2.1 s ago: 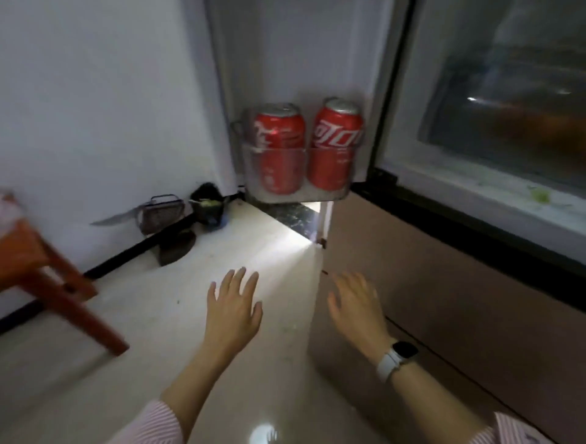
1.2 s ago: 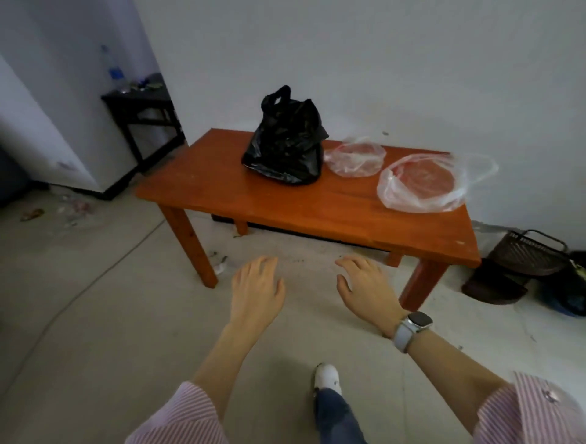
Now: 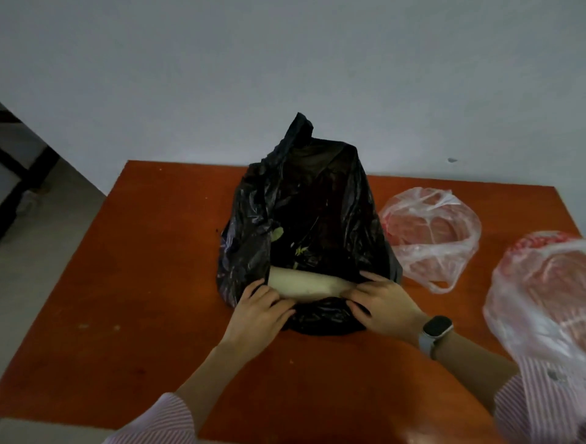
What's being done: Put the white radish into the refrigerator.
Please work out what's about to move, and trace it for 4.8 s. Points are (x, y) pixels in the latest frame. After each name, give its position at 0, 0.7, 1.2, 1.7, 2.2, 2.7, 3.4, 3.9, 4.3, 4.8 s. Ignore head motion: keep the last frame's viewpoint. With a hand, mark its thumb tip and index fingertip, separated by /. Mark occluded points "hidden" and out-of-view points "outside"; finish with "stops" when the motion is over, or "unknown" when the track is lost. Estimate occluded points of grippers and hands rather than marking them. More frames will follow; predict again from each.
white radish: (307, 285) (307, 285) (308, 289) (316, 276) (293, 219) (321, 182) outside hidden hidden hidden
black plastic bag: (307, 236) (325, 249) (327, 255) (335, 258) (374, 257) (349, 313) (349, 313) hidden hidden hidden
left hand: (289, 306)/(290, 304) (337, 296)/(332, 264) (345, 308)/(349, 268) (357, 302)/(348, 248) (330, 205)/(295, 162) (314, 131)/(281, 84) unknown
right hand: (348, 295)/(343, 297) (371, 314)/(368, 310) (385, 320)/(371, 314) (382, 303)/(369, 287) (364, 253)/(356, 213) (324, 283)/(372, 200) unknown

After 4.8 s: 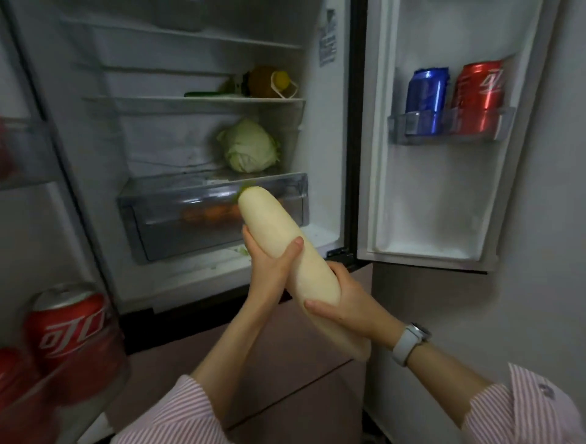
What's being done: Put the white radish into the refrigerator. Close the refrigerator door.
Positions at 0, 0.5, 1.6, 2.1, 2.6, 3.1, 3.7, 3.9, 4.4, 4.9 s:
white radish: (300, 267) (238, 158) (207, 162) stops
right refrigerator door: (451, 119) (451, 119) (451, 119) (451, 119) (451, 119) (467, 87) (495, 85) (461, 101) (350, 107) (328, 101)
left hand: (305, 236)/(252, 214) (228, 149)/(209, 145) (181, 182)/(175, 183) (198, 171)/(191, 169) (343, 222)/(337, 208) (465, 170)/(473, 122) (443, 172)/(430, 124) (411, 185)/(397, 138) (310, 243)/(299, 196) (276, 228)/(265, 189)
right hand: (301, 301)/(315, 261) (248, 181)/(254, 149) (215, 165)/(210, 151) (245, 170)/(237, 161) (400, 226)/(384, 221) (495, 161)/(516, 143) (507, 193)/(508, 161) (493, 184)/(505, 142) (333, 234)/(321, 196) (305, 235)/(291, 201)

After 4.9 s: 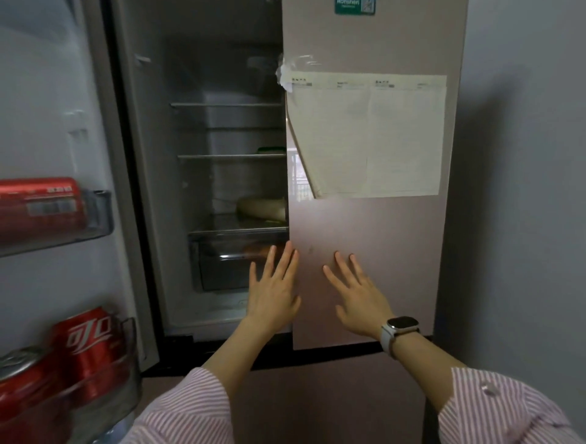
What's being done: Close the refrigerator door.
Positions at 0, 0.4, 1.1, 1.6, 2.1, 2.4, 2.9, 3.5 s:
right refrigerator door: (368, 165) (369, 186) stops
left refrigerator door: (55, 192) (55, 192) outside (102, 278) (167, 211) (181, 186) (178, 191) (187, 186)
left hand: (302, 289)/(297, 247) (139, 371)/(139, 336) outside (152, 442)/(118, 381) (229, 330)/(202, 274) (248, 316)/(225, 253) (251, 310)/(228, 247) (259, 300)/(241, 241)
right hand: (335, 300)/(325, 261) (231, 357)/(218, 332) (82, 435)/(92, 392) (225, 374)/(223, 322) (244, 318)/(247, 262) (270, 307)/(275, 248) (273, 304)/(276, 245) (278, 287)/(282, 234)

